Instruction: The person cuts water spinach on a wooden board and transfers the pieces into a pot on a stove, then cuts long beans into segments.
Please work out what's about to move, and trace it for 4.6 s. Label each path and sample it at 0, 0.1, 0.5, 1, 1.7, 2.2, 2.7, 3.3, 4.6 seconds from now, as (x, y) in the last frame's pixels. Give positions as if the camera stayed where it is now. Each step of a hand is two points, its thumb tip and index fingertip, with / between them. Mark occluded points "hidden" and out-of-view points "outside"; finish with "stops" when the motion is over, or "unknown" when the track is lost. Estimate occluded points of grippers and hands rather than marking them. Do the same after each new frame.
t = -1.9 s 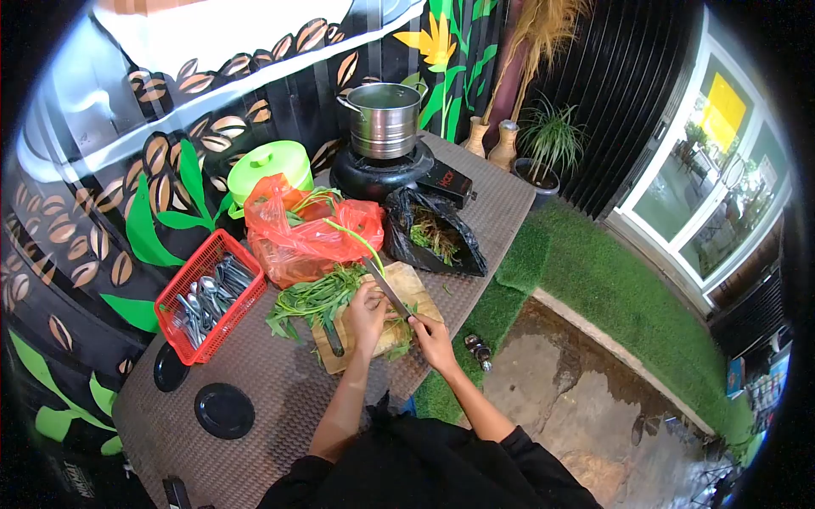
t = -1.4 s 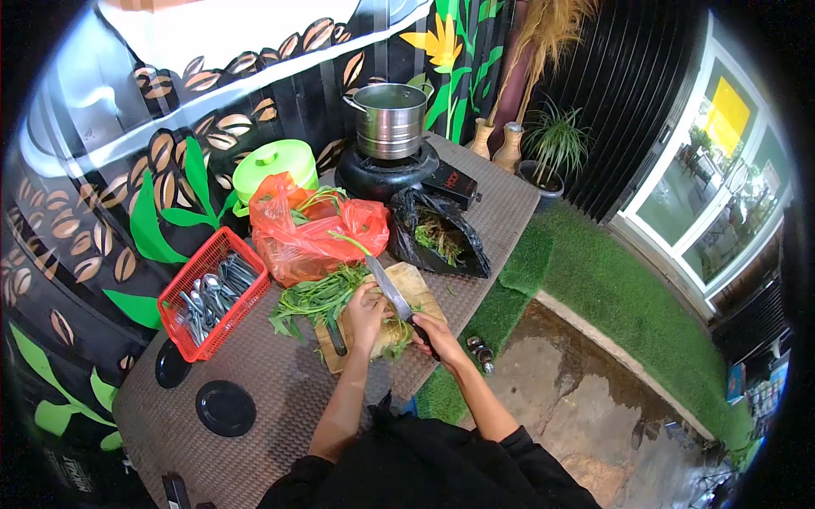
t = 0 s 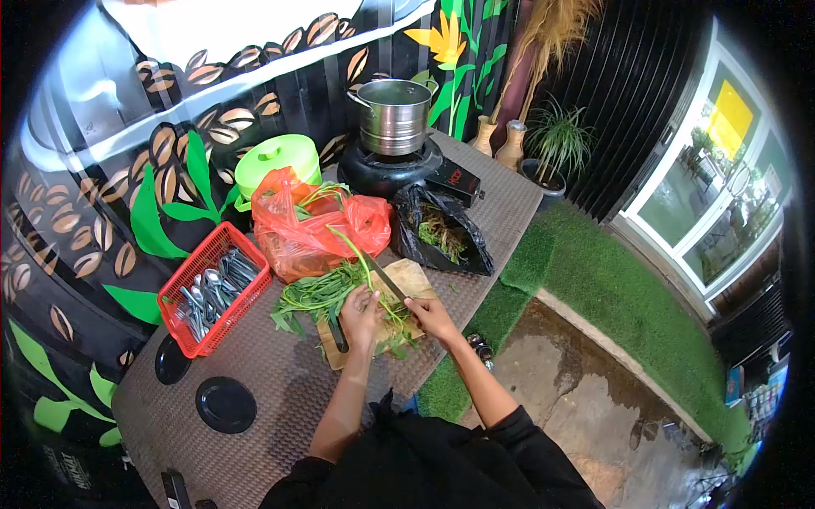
black-handled kitchen knife: (391, 285) (391, 283) (404, 284) (396, 290) (390, 290) (401, 279) (403, 301) (395, 295) (401, 281)
long water spinach stalk: (368, 277) (366, 278) (362, 280) (366, 279) (358, 286) (359, 284) (361, 287) (357, 298) (346, 304)
left hand: (376, 289)/(367, 282) (376, 288)/(369, 282) (389, 296)/(382, 282) (390, 296)/(384, 286) (383, 295)/(377, 287) (384, 292)/(373, 285) (392, 297)/(376, 284) (396, 294)/(384, 287) (374, 296)/(360, 294)
right hand: (407, 298)/(408, 312) (409, 294)/(411, 310) (422, 302)/(414, 309) (418, 313)/(413, 309) (402, 305)/(407, 301) (417, 291)/(420, 302) (423, 318)/(423, 306) (413, 316)/(421, 299) (416, 290)/(412, 300)

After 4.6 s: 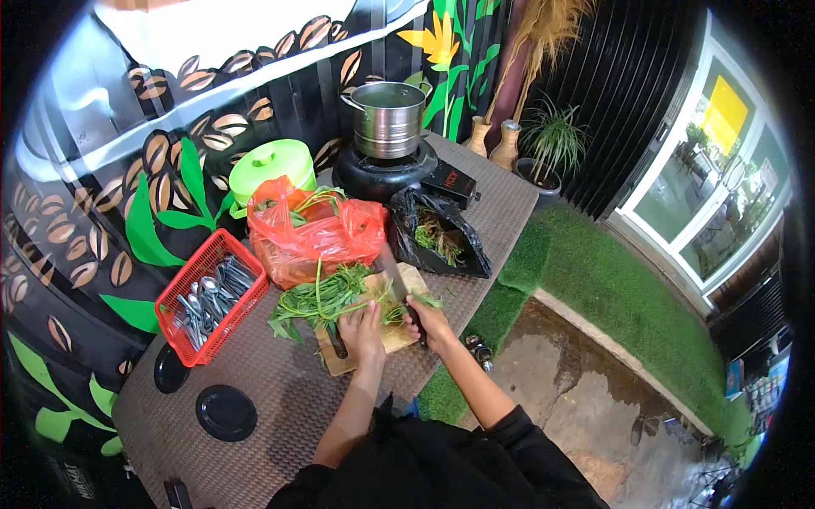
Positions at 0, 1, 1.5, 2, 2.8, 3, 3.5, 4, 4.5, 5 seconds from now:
black-handled kitchen knife: (399, 286) (404, 290) (389, 288) (397, 287) (405, 313) (401, 309) (434, 286) (429, 280) (447, 283) (465, 274)
long water spinach stalk: (344, 310) (351, 305) (349, 301) (339, 303) (372, 284) (366, 282) (403, 263) (436, 303) (432, 311) (438, 292)
left hand: (372, 302)/(358, 300) (389, 294)/(378, 290) (392, 299)/(379, 295) (385, 301)/(374, 293) (373, 323)/(373, 306) (370, 319)/(370, 306) (398, 308)/(410, 317) (404, 302)/(403, 295) (437, 284)/(434, 269) (448, 289)/(447, 278)
right hand: (414, 295)/(410, 305) (416, 305)/(405, 296) (406, 305)/(408, 296) (411, 294)/(403, 306) (414, 333)/(421, 330) (408, 327)/(414, 324) (436, 303)/(429, 307) (430, 310)/(432, 313) (438, 315)/(444, 315) (484, 301)/(464, 292)

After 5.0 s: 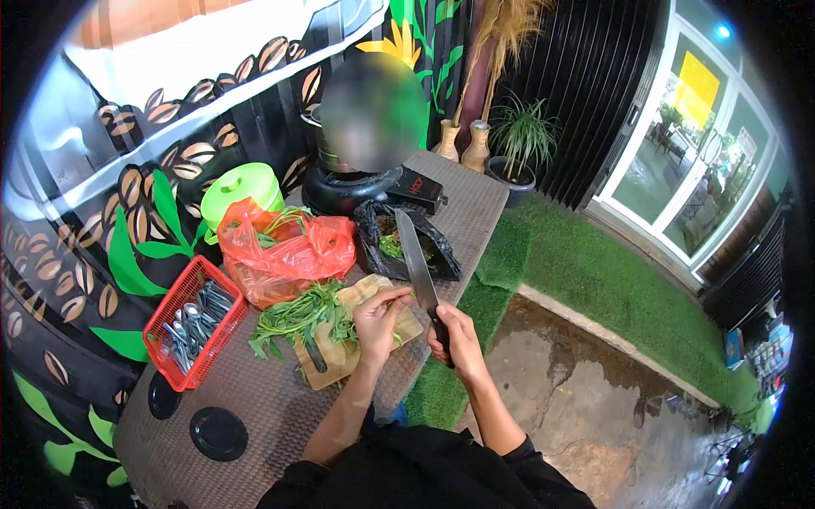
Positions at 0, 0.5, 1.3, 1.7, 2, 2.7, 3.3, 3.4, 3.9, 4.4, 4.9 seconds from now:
black-handled kitchen knife: (422, 280) (422, 286) (409, 301) (407, 298) (427, 284) (430, 295) (441, 296) (441, 295) (452, 296) (443, 298) (444, 299)
long water spinach stalk: (399, 300) (401, 300) (405, 301) (407, 302) (408, 302) (412, 300) (416, 301) (416, 301) (424, 300) (424, 307) (421, 306)
left hand: (408, 296)/(406, 285) (412, 299)/(397, 285) (406, 308)/(386, 283) (411, 307)/(390, 276) (402, 307)/(405, 311) (420, 308)/(422, 297) (435, 314)/(436, 302) (436, 314)/(436, 302) (428, 303)/(429, 293) (433, 312)/(433, 304) (426, 306)/(429, 302)
right hand: (442, 305)/(424, 298) (444, 313)/(428, 299) (434, 331)/(419, 310) (431, 326)/(421, 304) (446, 319)/(436, 296) (447, 332)/(437, 306) (459, 331)/(448, 308) (460, 330)/(448, 308) (463, 329)/(451, 307) (456, 333)/(450, 304) (459, 335)/(449, 310)

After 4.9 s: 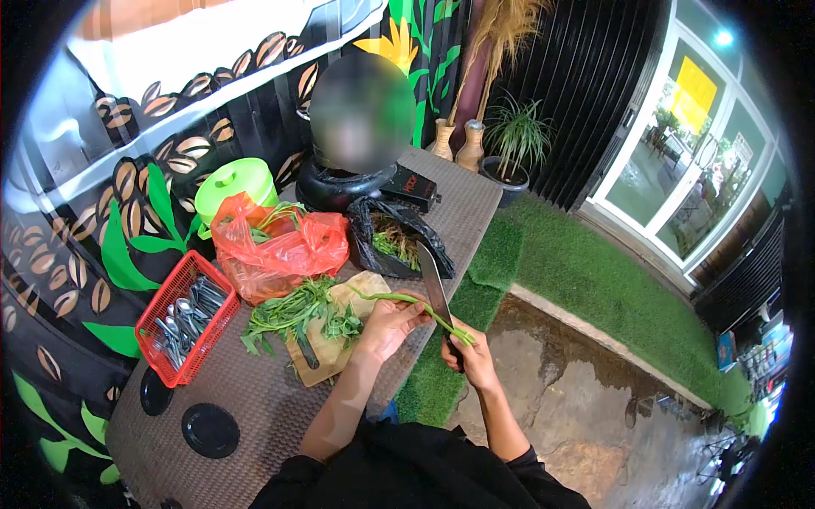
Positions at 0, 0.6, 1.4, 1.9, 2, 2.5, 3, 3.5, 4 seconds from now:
long water spinach stalk: (414, 302) (405, 305) (415, 310) (422, 302) (420, 302) (420, 309) stops

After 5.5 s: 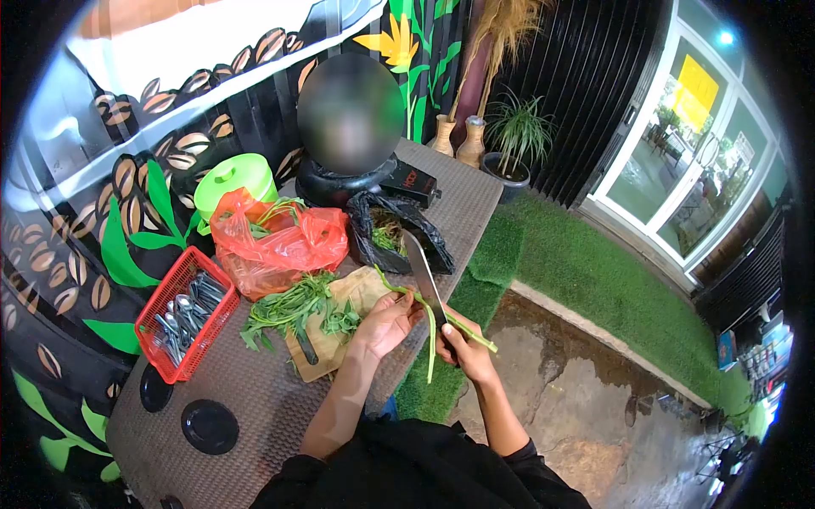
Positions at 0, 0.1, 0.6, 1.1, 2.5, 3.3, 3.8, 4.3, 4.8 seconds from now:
long water spinach stalk: (427, 307) (424, 303) (429, 306) (427, 306) (425, 309) (425, 309) (427, 312) (431, 316) (431, 323)

